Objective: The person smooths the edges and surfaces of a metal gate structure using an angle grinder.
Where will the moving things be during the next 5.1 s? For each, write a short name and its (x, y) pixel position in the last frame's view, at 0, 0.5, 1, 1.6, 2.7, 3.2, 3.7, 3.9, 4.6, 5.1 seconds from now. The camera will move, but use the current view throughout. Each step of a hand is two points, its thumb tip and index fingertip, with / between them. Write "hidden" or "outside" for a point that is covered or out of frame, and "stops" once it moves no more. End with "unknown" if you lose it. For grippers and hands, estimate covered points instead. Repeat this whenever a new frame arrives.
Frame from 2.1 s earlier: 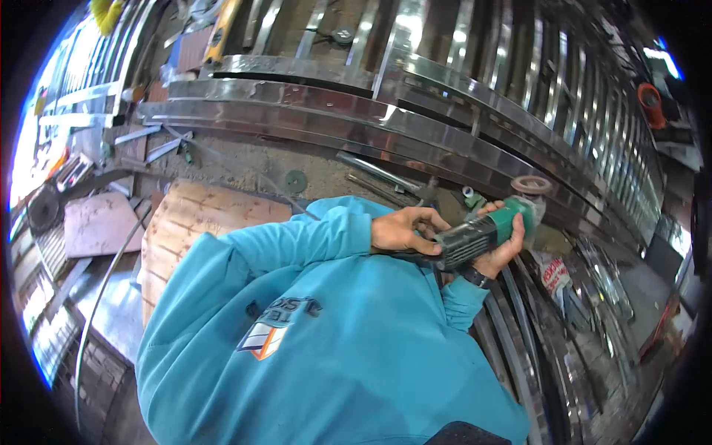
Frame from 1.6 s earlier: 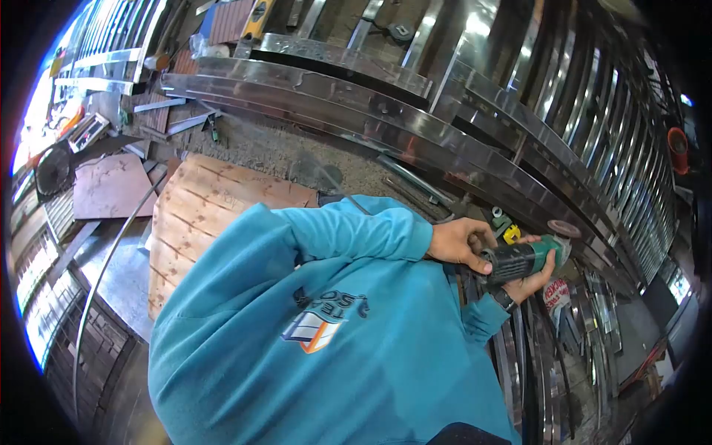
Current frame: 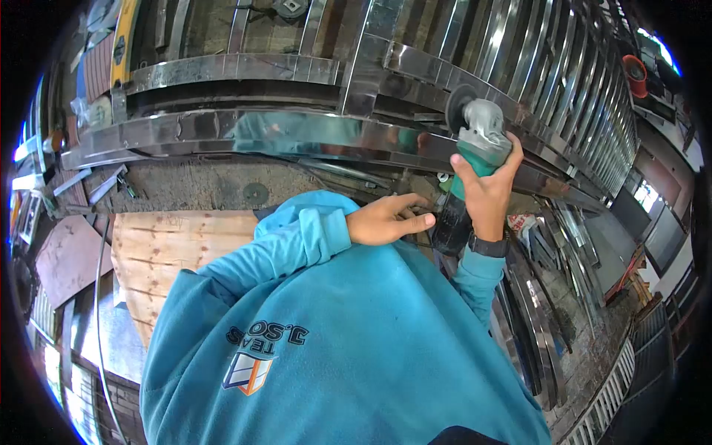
green and gray angle grinder: (473, 167) (428, 133) (404, 126) (399, 118) (405, 111) (407, 109) (416, 95) (415, 102) (422, 99) (422, 90)
left hand: (431, 218)/(423, 207) (407, 157)/(429, 162) (375, 127)/(404, 116) (359, 122)/(402, 109) unknown
right hand: (458, 156)/(508, 134) (406, 134)/(458, 93) (391, 137)/(433, 91) (390, 131)/(428, 87) (393, 123)/(434, 79) (394, 117)/(435, 76) (402, 100)/(442, 61) (402, 109)/(442, 69) (408, 107)/(446, 66) (409, 99)/(444, 55)

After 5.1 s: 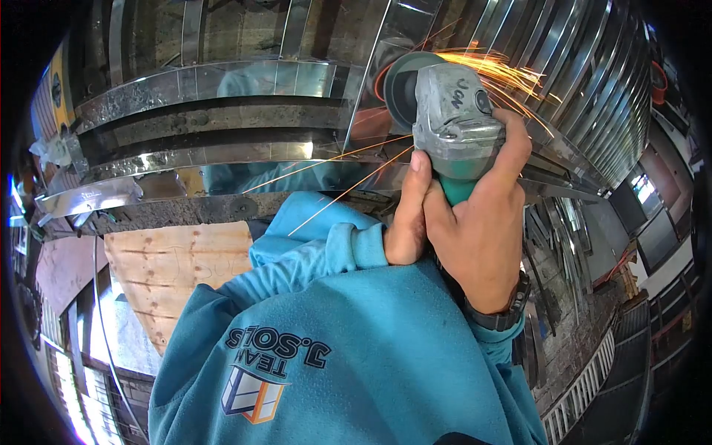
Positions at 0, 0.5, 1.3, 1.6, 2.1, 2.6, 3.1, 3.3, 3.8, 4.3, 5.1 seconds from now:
green and gray angle grinder: (457, 157) (463, 157) (461, 154) (458, 166) (468, 155) (469, 153) (463, 154) (454, 172) (452, 159) (439, 187) (441, 173)
right hand: (438, 169)/(499, 109) (444, 173)/(505, 112) (440, 170)/(501, 108) (440, 177)/(500, 116) (451, 167)/(510, 109) (450, 166)/(513, 105) (445, 170)/(507, 108) (438, 185)/(500, 124) (429, 173)/(494, 116) (418, 199)/(481, 146) (420, 184)/(484, 125)

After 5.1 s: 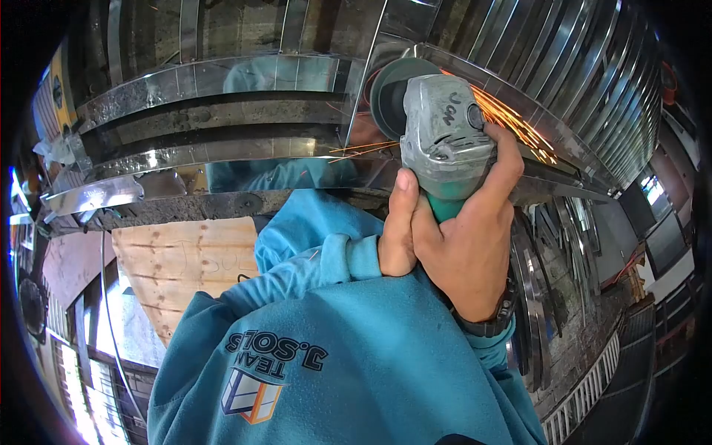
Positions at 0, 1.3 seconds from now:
right hand: (423, 183)/(492, 121) (412, 191)/(482, 132)

